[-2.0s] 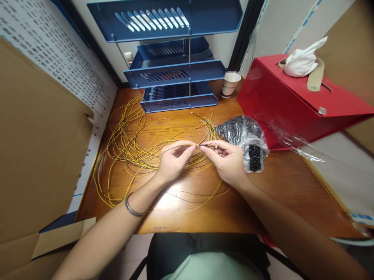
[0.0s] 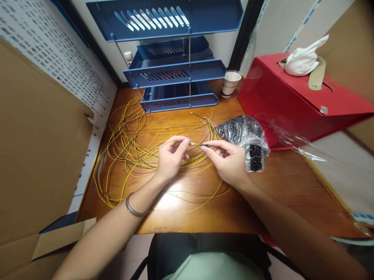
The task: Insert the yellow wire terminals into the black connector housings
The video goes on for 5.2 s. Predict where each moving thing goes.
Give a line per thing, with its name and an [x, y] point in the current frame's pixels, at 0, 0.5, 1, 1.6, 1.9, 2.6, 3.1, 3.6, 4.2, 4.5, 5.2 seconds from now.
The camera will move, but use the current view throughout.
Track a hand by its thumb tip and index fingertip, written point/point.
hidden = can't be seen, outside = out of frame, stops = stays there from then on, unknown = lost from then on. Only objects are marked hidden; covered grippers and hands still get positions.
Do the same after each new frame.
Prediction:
small black connector housing: [205, 145] [202, 147] [201, 146] [200, 148] [200, 151] [200, 153] [199, 152] [202, 147] stops
yellow wire with terminal: [182, 141] [183, 144] [183, 143] [183, 146] [183, 145] [183, 145] [183, 144] [183, 148] stops
left hand: [193, 140]/[190, 142] [200, 145]/[197, 149] [198, 144]/[196, 149] [201, 148]/[197, 150] [201, 150]/[198, 152] [200, 150]/[197, 152] [200, 148]/[196, 150] stops

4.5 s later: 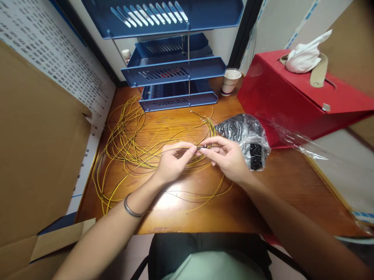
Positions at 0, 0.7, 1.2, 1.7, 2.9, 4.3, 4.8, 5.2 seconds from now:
small black connector housing: [201, 146] [202, 146] [238, 126] [230, 148] stops
yellow wire with terminal: [182, 148] [183, 148] [225, 147] [232, 172] [232, 171] [235, 171] stops
left hand: [199, 148]/[199, 152] [198, 147]/[199, 150] [251, 235]/[241, 229] [195, 210]/[188, 183] [197, 191]/[197, 191] [208, 141]/[205, 142] [207, 119]/[206, 118] [206, 116]/[205, 117]
right hand: [200, 152]/[200, 146] [198, 151]/[201, 147] [230, 129]/[235, 129] [228, 153]/[233, 160] [229, 150]/[223, 143] unknown

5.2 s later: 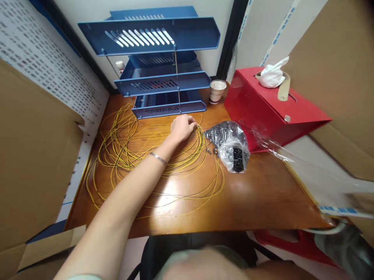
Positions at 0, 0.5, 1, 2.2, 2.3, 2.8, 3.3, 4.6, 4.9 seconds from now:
yellow wire with terminal: [198, 126] [203, 138] [210, 149] [179, 148] [180, 149] [168, 174] [164, 173] [217, 159] [209, 154]
left hand: [195, 123]/[195, 124] [199, 140]/[199, 139] [202, 143]/[212, 151] [159, 135]/[156, 154] [165, 145]/[160, 165] [101, 116]/[106, 121] unknown

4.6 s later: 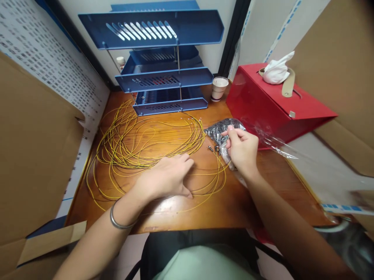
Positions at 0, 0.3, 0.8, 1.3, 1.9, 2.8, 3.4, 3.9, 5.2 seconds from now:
yellow wire with terminal: [219, 156] [211, 150] [206, 154] [196, 142] [209, 136] [204, 146] [201, 146] [203, 150] [204, 146]
left hand: [195, 197]/[193, 172] [216, 172]/[209, 162] [215, 156]/[211, 169] [199, 142]/[196, 157] [207, 158]/[208, 172] [202, 156]/[201, 171] [196, 156]/[191, 167] [197, 158]/[191, 166] [194, 156]/[186, 163]
right hand: [226, 125]/[220, 136] [211, 137]/[204, 147] [203, 140]/[195, 146] [197, 142]/[196, 139] [209, 113]/[209, 114] [209, 140]/[206, 146] [208, 145]/[202, 140] [211, 144]/[203, 141] [215, 142]/[210, 138]

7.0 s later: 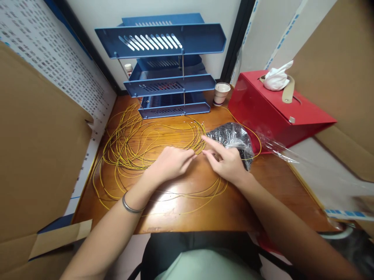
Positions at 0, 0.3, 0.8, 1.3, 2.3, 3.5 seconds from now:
left hand: [193, 158]/[188, 162] [195, 159]/[188, 162] [193, 157]/[188, 161] [192, 154]/[187, 158] [196, 154]/[199, 153] [193, 155]/[195, 155]
right hand: [206, 152]/[201, 139] [203, 154]/[198, 152] [202, 155]/[194, 149] [205, 151]/[200, 146] [200, 150]/[201, 153] unknown

